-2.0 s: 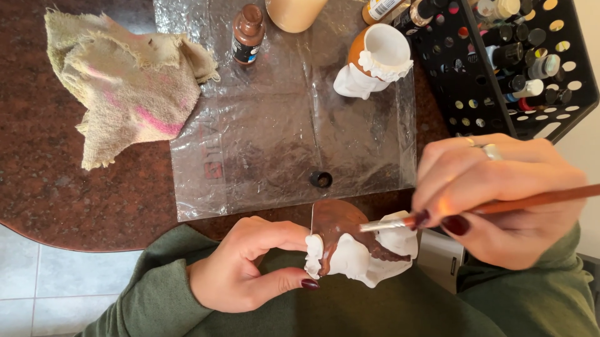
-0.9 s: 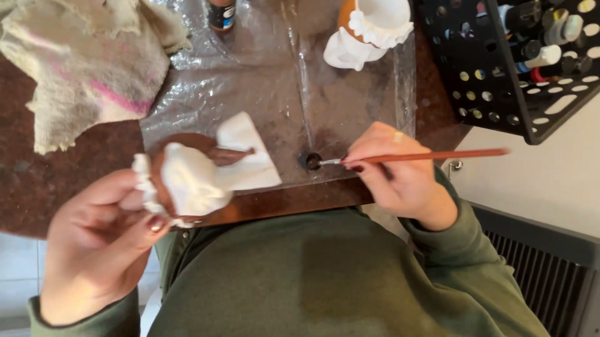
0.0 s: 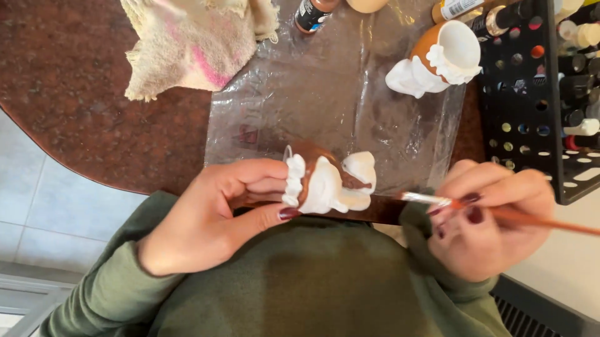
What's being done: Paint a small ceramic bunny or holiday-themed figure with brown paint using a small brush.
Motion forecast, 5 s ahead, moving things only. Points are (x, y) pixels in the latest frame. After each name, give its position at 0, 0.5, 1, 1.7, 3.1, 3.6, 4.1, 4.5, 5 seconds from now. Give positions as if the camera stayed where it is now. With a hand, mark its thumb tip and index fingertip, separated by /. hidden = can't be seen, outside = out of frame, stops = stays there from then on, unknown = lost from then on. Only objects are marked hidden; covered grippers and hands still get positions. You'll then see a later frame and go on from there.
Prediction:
white ceramic girl figurine with dark brown braided hair: (326, 183) (344, 195) (344, 212) (340, 212) (342, 216) (342, 216) (342, 216) (342, 217) (350, 218)
small paintbrush with orange-brown handle: (502, 214) (499, 154) (480, 220) (472, 243) (461, 273) (464, 263) (466, 256) (466, 258) (503, 206)
left hand: (288, 216)/(305, 181) (305, 226)/(322, 193) (305, 247)/(330, 210) (305, 251)/(331, 207) (303, 254)/(330, 219) (303, 255)/(326, 217) (304, 256)/(329, 217) (301, 256)/(327, 217) (300, 248)/(324, 208)
right hand: (467, 202)/(485, 194) (454, 159)/(443, 156) (431, 216)/(426, 207) (423, 229)/(421, 222) (413, 261)/(408, 250) (417, 252)/(413, 239) (420, 241)/(417, 232) (421, 248)/(417, 236) (480, 210)/(481, 202)

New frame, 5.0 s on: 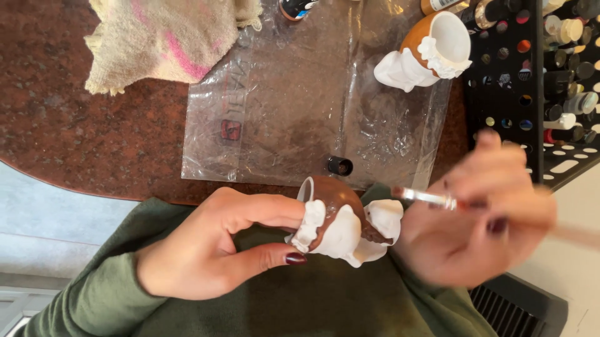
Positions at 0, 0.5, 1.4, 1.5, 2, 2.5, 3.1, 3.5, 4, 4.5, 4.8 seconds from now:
small paintbrush with orange-brown handle: (506, 215) (479, 134) (463, 196) (463, 196) (464, 191) (463, 188) (464, 184) (467, 182) (466, 183) (468, 180) (472, 179)
left hand: (290, 256)/(316, 214) (292, 262)/(321, 224) (295, 253)/(322, 214) (295, 254)/(322, 214) (296, 255)/(323, 218) stops
right hand: (483, 219)/(482, 209) (409, 170)/(391, 176) (421, 204)/(408, 200) (418, 205)/(405, 202) (406, 204)/(394, 206) (410, 201)/(399, 201) (413, 196)/(401, 197) (414, 191)/(403, 193) (417, 192)/(406, 191) (418, 191)/(408, 188) (433, 186)/(419, 182)

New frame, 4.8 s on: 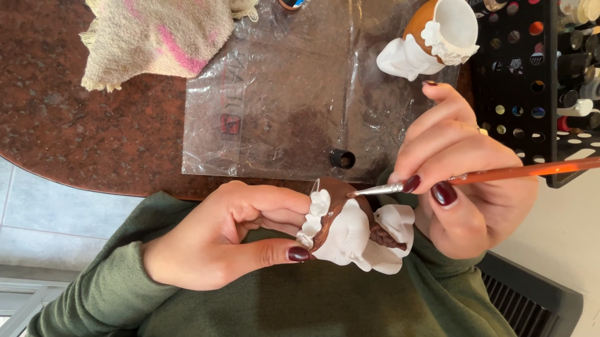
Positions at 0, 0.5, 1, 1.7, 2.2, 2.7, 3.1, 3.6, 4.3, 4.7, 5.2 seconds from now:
white ceramic girl figurine with dark brown braided hair: (352, 229) (353, 229) (353, 229) (352, 229) (352, 229) (352, 224) (338, 200) (334, 198) (331, 190) stops
small paintbrush with orange-brown handle: (478, 177) (479, 175) (476, 183) (473, 176) (474, 177) (484, 181) (462, 251) (459, 241) (455, 254) (437, 264) (433, 267)
left hand: (298, 256)/(327, 219) (300, 256)/(330, 217) (298, 255)/(327, 218) (299, 256)/(328, 219) (299, 256)/(330, 220) (299, 255)/(329, 216) (301, 241)/(327, 198) (302, 239)/(324, 197) (304, 233)/(317, 194) stops
right hand: (436, 184)/(423, 180) (436, 183)/(421, 182) (433, 192)/(419, 190) (426, 185)/(414, 184) (434, 187)/(419, 183) (454, 187)/(438, 178) (396, 228)/(402, 218) (393, 206)/(401, 200) (392, 217)/(395, 209) (379, 225)/(387, 217) (373, 227)/(386, 221)

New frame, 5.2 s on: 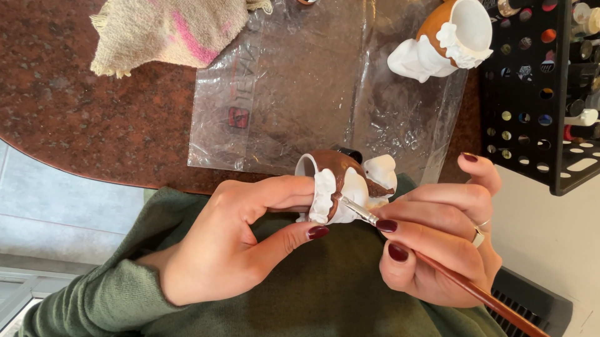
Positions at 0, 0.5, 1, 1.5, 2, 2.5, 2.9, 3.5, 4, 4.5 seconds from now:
small paintbrush with orange-brown handle: (450, 274) (464, 266) (461, 271) (448, 279) (438, 280) (428, 284) (423, 284) (434, 282) (485, 281) (477, 221)
left hand: (314, 230)/(328, 192) (315, 230)/(328, 191) (313, 231)/(329, 191) (314, 230)/(329, 189) (311, 229)/(330, 190) (313, 229)/(328, 189) (314, 230)/(329, 191) (313, 230)/(326, 188) (313, 230)/(331, 189) (316, 240)/(341, 197)
right hand: (389, 231)/(402, 225) (421, 230)/(427, 218) (400, 230)/(404, 221) (398, 242)/(404, 233) (392, 247)/(398, 243) (386, 249)/(394, 241) (384, 249)/(391, 243) (391, 248)/(397, 245) (426, 253)/(430, 244) (431, 227)/(422, 212)

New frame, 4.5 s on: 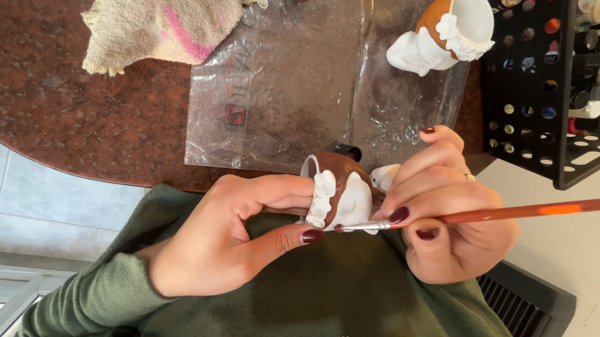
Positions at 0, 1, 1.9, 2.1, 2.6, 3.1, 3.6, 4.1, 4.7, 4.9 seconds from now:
white ceramic girl figurine with dark brown braided hair: (347, 193) (354, 208) (357, 220) (357, 220) (357, 220) (355, 219) (278, 188) (286, 183) (289, 182) (296, 182)
small paintbrush with orange-brown handle: (473, 216) (493, 199) (479, 140) (479, 136) (479, 139) (515, 172) (464, 180) (439, 174) (483, 160) (512, 135)
left hand: (313, 237)/(337, 194) (308, 240)/(336, 202) (304, 233)/(332, 203) (305, 234)/(333, 205) (305, 234)/(333, 204) (295, 235)/(324, 201) (213, 217)/(242, 172) (221, 210)/(247, 166) (227, 210)/(253, 166) (234, 207)/(256, 162)
right hand: (427, 223)/(418, 207) (486, 200)/(467, 187) (405, 193)/(390, 191) (410, 185)/(394, 185) (411, 183)/(393, 180) (493, 181)/(478, 177) (396, 163)/(395, 159) (377, 161)/(378, 154) (411, 160)/(407, 157) (476, 148)/(460, 151)

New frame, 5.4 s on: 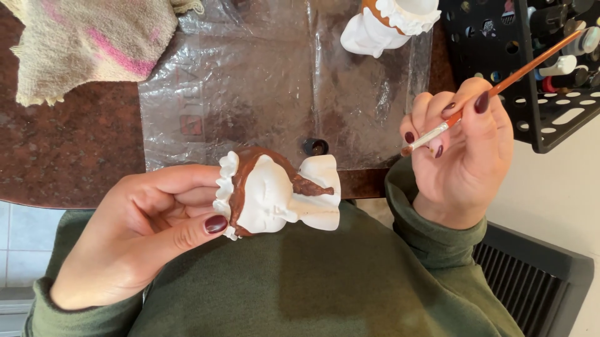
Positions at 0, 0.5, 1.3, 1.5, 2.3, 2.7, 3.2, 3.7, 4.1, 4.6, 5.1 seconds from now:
white ceramic girl figurine with dark brown braided hair: (274, 192) (304, 197) (302, 181) (302, 177) (304, 175) (305, 176) (304, 174) (305, 173) (305, 173) (305, 175) (304, 184)
small paintbrush with orange-brown handle: (489, 94) (450, 134) (447, 263) (406, 266) (381, 271) (383, 270) (382, 268) (377, 269) (376, 269) (432, 231) (404, 194)
left hand: (213, 225)/(234, 181) (254, 230)/(279, 189) (262, 215)/(283, 180) (263, 219)/(281, 180) (274, 230)/(282, 185) (275, 228)/(284, 184) (274, 227)/(282, 182) (273, 224)/(282, 180) (273, 223)/(281, 179) (266, 219)/(279, 175) (263, 214)/(287, 181)
right hand: (486, 101)/(456, 137) (426, 151)/(408, 147) (425, 270)/(449, 233) (350, 234)/(366, 226) (335, 246)/(347, 239) (338, 248)/(351, 238) (337, 247)/(349, 238) (333, 244)/(344, 237) (330, 246)/(341, 240) (401, 227)/(417, 215) (334, 212)/(342, 186)

